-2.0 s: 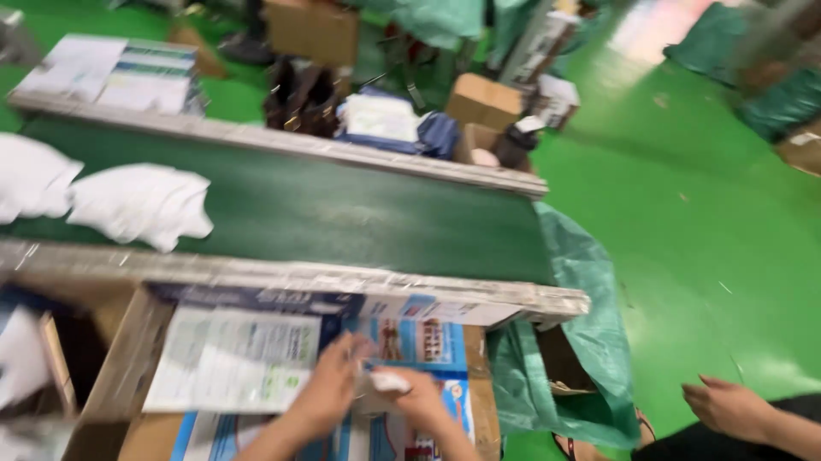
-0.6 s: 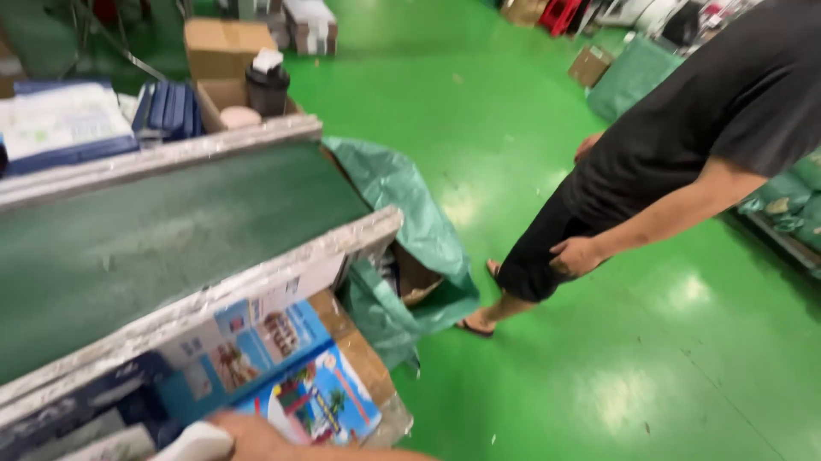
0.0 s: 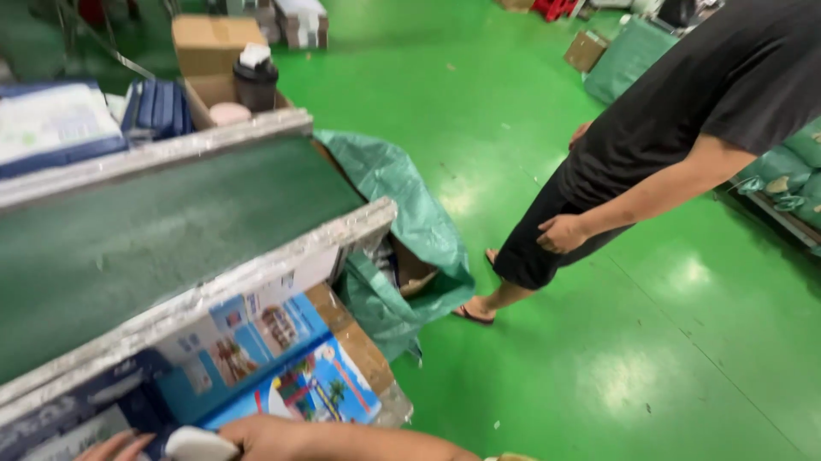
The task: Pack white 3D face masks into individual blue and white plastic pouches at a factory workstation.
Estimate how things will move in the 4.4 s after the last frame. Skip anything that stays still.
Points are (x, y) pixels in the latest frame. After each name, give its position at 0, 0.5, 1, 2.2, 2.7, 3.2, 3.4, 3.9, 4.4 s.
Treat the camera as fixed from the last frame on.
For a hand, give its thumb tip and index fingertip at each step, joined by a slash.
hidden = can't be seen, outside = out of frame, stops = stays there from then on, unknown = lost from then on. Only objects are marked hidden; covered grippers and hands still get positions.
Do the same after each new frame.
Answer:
stack of white masks: outside outside outside outside (120, 411) (203, 439) (204, 446) (190, 429) (208, 442)
blue and white pouch: (156, 444) outside outside (231, 223) stops
right hand: outside outside outside/(221, 455) (239, 428)/(231, 415) (194, 372)/(184, 347) (238, 450)/(221, 406) (232, 441)/(218, 417) (238, 430)/(232, 406) (232, 439)/(218, 420)

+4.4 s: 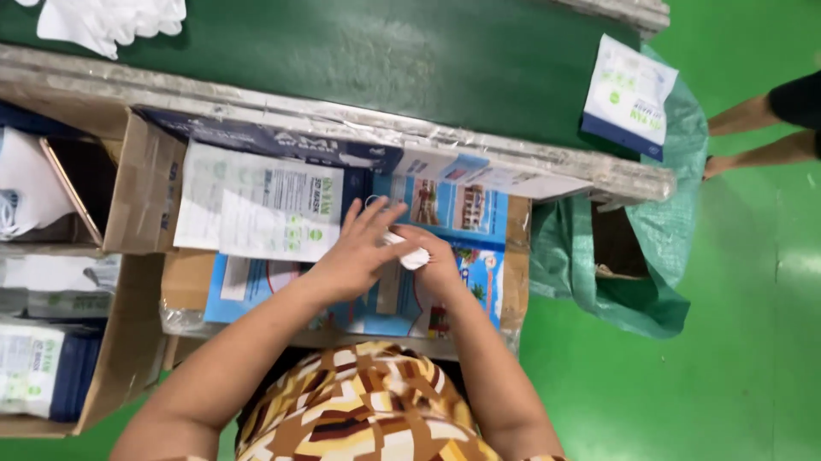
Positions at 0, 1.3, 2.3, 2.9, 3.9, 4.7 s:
stack of white masks: (408, 252) (400, 231) hidden hidden hidden hidden
stack of white masks: (109, 19) (109, 19) (109, 19) (109, 19) (288, 39) (417, 229)
blue and white pouch: (282, 211) (311, 217) (365, 284) (358, 281) (639, 65) (639, 65)
left hand: (377, 261)/(413, 239) (374, 239)/(369, 238) (385, 252)/(376, 244) (367, 250)/(361, 245) (285, 83)/(297, 67) (396, 242)/(417, 195)
right hand: (401, 255)/(402, 234) (385, 255)/(380, 244) (399, 258)/(396, 237) (390, 255)/(395, 253) (451, 209)/(444, 189) (399, 256)/(416, 220)

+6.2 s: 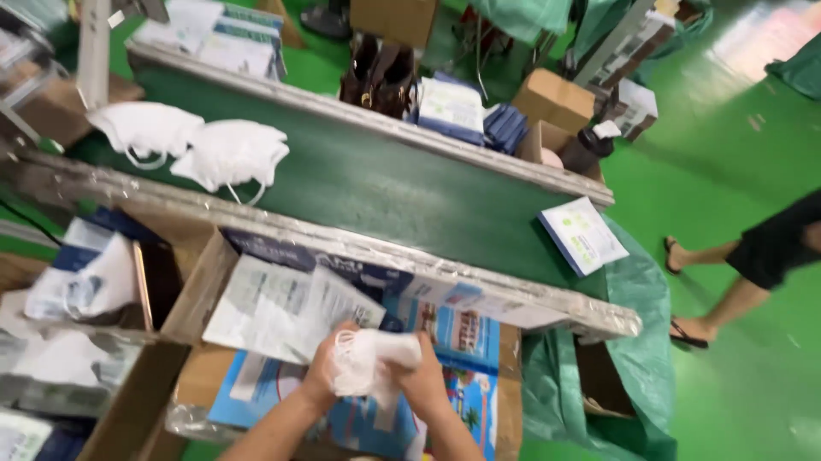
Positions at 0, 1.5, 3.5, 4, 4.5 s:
blue and white pouch: (336, 314) (370, 408) (577, 262) stops
left hand: (366, 365)/(361, 358) (371, 395)/(371, 378) unknown
right hand: (385, 384)/(388, 367) (390, 427)/(389, 415) outside outside outside

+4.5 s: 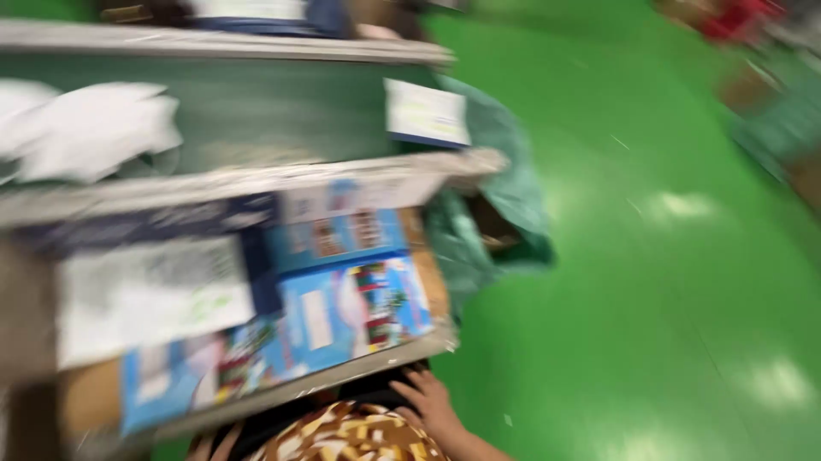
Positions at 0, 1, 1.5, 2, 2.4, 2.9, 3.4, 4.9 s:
stack of white masks: (100, 131) (100, 131) (100, 131) (100, 131) (92, 117) (295, 232) (325, 282) hidden
left hand: (251, 451)/(237, 427) (257, 455)/(252, 457) outside (198, 381)/(181, 355) (148, 140)/(110, 100) (274, 234)/(259, 201) (301, 302)/(308, 245) (272, 316)/(267, 297)
right hand: (398, 414)/(392, 387) (320, 334)/(322, 331) (381, 374)/(376, 370) (368, 329)/(367, 320) (322, 317)/(322, 313) (320, 219)/(312, 202) (320, 304)/(322, 264) unknown

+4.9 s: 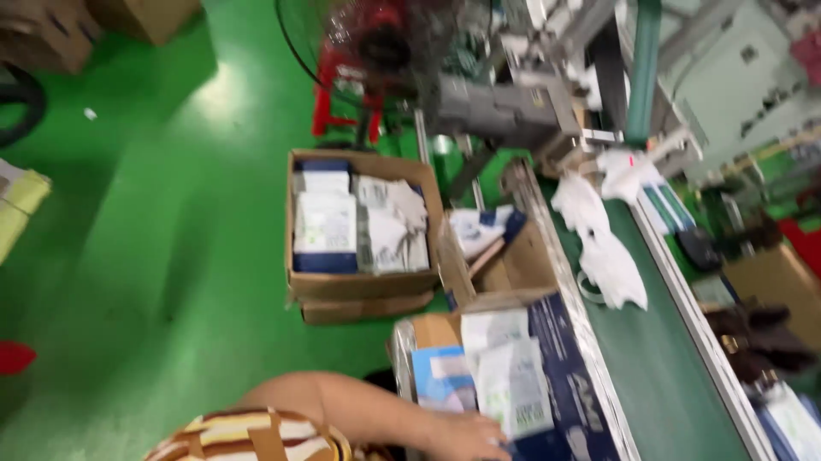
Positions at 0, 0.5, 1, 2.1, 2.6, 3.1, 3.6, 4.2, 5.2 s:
stack of white masks: (613, 269) (613, 269) (613, 269) (613, 269) (613, 269) (613, 269) (613, 269) (613, 269) outside
blue and white pouch: (516, 391) (520, 392) (523, 387) outside outside outside outside outside outside
left hand: outside/(504, 456) (505, 448)/(511, 447) (522, 450)/(517, 449) outside outside outside outside outside outside

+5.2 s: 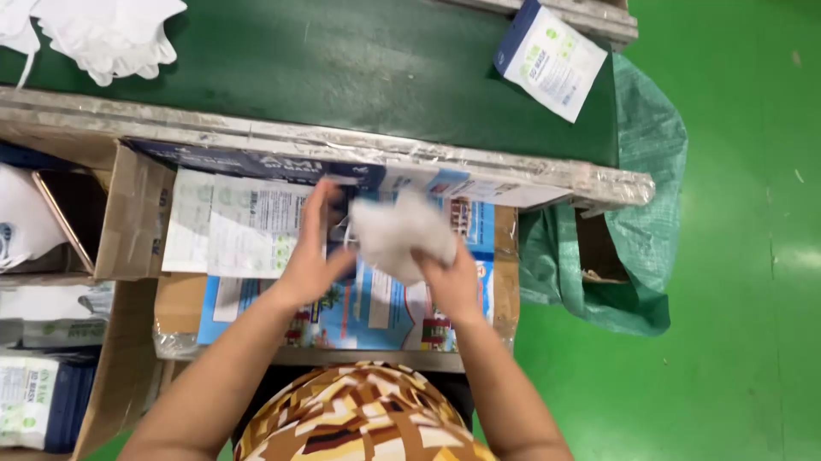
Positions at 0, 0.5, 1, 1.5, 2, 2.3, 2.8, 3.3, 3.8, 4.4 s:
stack of white masks: (402, 234) (393, 276) (393, 256) (394, 281) (446, 268) (404, 260) (382, 260) (369, 276) hidden hidden
blue and white pouch: (267, 228) (267, 228) (267, 228) (267, 228) (264, 231) (264, 232) (290, 234) (366, 287) (368, 311) (353, 323)
left hand: (369, 257)/(357, 202) (370, 269)/(392, 234) (373, 274)/(391, 225) (365, 282)/(384, 251) (324, 250)/(323, 235) (322, 244)/(321, 232) (343, 266)/(335, 255) (372, 267)/(363, 242) (364, 264)/(359, 261) (355, 294)/(354, 284)
right hand: (410, 259)/(421, 233) (385, 289)/(397, 255) (383, 281)/(402, 244) (387, 283)/(385, 267) (460, 269)/(458, 262) (420, 283)/(407, 257) (378, 263)/(377, 250) (375, 306)/(378, 288) (368, 315)/(366, 303) (380, 296)/(379, 292)

